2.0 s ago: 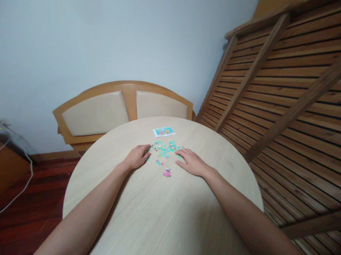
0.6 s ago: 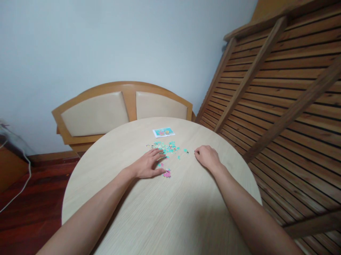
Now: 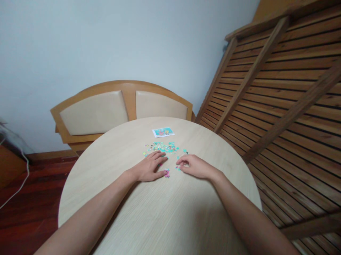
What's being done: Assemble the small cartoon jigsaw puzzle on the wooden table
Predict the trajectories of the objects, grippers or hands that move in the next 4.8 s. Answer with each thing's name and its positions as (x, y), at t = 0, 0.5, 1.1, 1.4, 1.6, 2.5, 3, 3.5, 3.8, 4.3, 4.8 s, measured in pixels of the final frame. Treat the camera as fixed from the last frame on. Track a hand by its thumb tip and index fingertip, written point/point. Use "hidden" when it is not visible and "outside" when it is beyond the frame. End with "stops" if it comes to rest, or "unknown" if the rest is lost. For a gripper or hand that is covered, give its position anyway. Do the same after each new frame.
teal and white puzzle piece: (178, 168) (178, 170) (173, 168) (173, 167) (174, 166) (172, 168) (172, 170) (172, 169) (172, 170) (171, 170) hidden
left hand: (167, 174)/(169, 160) (170, 175)/(171, 160) (169, 172)/(170, 159) (170, 173)/(169, 159) (170, 172)/(170, 159) (170, 173)/(169, 159) (171, 174)/(170, 160) (160, 162)/(161, 159) (160, 166)/(160, 164) (162, 167)/(162, 168) (166, 167)/(167, 170)
right hand: (181, 167)/(176, 166) (182, 171)/(176, 169) (173, 167)/(170, 167) (173, 168)/(172, 166) (174, 167)/(173, 165) (173, 167)/(170, 167) (173, 167)/(170, 167) (170, 177)/(169, 166) (173, 175)/(171, 167) (172, 174)/(168, 170) (172, 174)/(168, 172)

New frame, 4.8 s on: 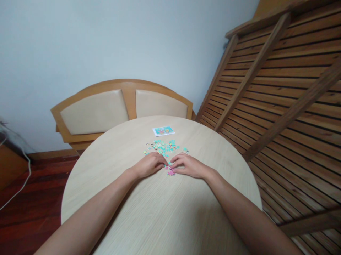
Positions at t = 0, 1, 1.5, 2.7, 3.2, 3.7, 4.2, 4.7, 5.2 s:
teal patterned puzzle piece: hidden hidden hidden hidden (157, 161) (158, 163) (159, 162) (160, 162) (164, 164)
left hand: (167, 166)/(168, 168) (166, 167)/(169, 166) (165, 167)/(169, 167) (161, 160)/(163, 162) (158, 161)/(158, 161) (158, 161)/(161, 163) (159, 162)/(160, 162) (160, 164)/(163, 164) (166, 164)/(166, 165)
right hand: (173, 172)/(169, 170) (172, 173)/(171, 170) (172, 173)/(171, 170) (172, 173)/(170, 169) (169, 175)/(166, 172) (170, 176)/(166, 168) (170, 176)/(166, 168) (170, 176)/(166, 167) (170, 176)/(165, 163)

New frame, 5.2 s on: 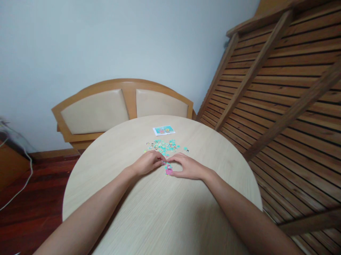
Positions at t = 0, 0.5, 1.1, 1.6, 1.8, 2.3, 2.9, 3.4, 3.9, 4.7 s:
turquoise puzzle piece: hidden hidden hidden hidden hidden hidden (178, 157) (178, 158) (177, 158) (169, 160)
left hand: (166, 163)/(166, 164) (165, 162)/(166, 164) (165, 166)/(165, 169) (165, 165)/(166, 168) (165, 165)/(166, 168) (158, 157)/(158, 156) (169, 175)/(172, 169) (169, 167)/(171, 166) (167, 163)/(169, 162) (167, 158)/(168, 160)
right hand: (170, 175)/(165, 163) (170, 175)/(166, 162) (171, 173)/(168, 163) (171, 173)/(168, 165) (171, 173)/(168, 167) (170, 172)/(167, 165) (179, 159)/(174, 158) (179, 160)/(178, 159) (176, 159)/(175, 158) (170, 160)/(171, 162)

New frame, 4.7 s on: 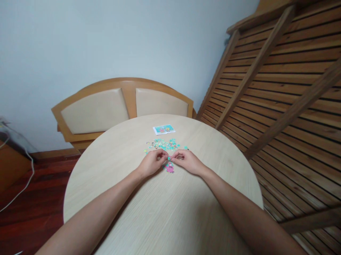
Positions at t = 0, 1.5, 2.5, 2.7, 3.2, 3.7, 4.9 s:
yellow-green puzzle piece: hidden hidden (159, 155) (159, 156) (163, 156) (170, 158) (170, 157)
left hand: (168, 157)/(168, 159) (163, 158)/(165, 160) (160, 158)/(158, 160) (158, 158)/(160, 158) (162, 157)/(163, 159) (171, 160)/(171, 160) (171, 159)/(169, 161)
right hand: (170, 159)/(172, 161) (171, 169)/(169, 165) (171, 170)/(167, 165) (170, 173)/(166, 165) (170, 167)/(166, 158) (172, 159)/(170, 154) (172, 159)/(170, 157)

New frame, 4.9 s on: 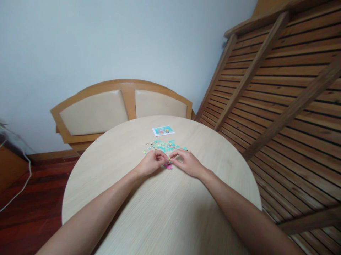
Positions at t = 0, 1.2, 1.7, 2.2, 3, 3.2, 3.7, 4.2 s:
yellow-green puzzle piece: (169, 159) (171, 171) stops
dark multicolored puzzle piece: (147, 144) (147, 144) (147, 144) (148, 145) (139, 147) (140, 149) (153, 150) (164, 167)
left hand: (170, 161)/(168, 162) (166, 169)/(170, 167) (163, 164)/(166, 162) (148, 150)/(149, 143) (138, 149)/(139, 147) (139, 151)/(140, 148) (152, 155)/(153, 151) (163, 164)/(164, 163)
right hand: (171, 160)/(169, 159) (172, 174)/(168, 171) (172, 174)/(168, 171) (172, 173)/(168, 170) (172, 173)/(166, 163) stops

